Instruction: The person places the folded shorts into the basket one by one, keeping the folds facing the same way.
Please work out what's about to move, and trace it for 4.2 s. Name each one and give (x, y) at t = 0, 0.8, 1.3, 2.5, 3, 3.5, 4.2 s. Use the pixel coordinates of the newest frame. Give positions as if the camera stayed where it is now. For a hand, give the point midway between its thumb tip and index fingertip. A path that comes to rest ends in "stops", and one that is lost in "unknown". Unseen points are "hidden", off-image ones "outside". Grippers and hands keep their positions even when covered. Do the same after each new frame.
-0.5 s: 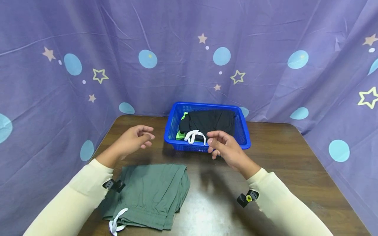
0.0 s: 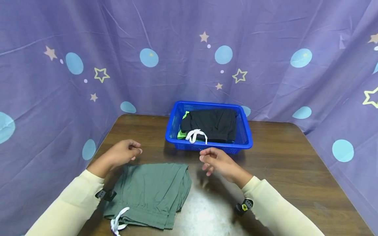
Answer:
folded green shorts with white drawstring: (150, 194) (150, 194) (150, 194) (152, 194) (156, 190) (159, 189) (161, 183)
left hand: (137, 149) (127, 167) (129, 174) (134, 164) (135, 162) (140, 171) (140, 162)
right hand: (196, 157) (189, 175) (183, 181) (174, 187) (176, 181) (179, 179) (179, 171)

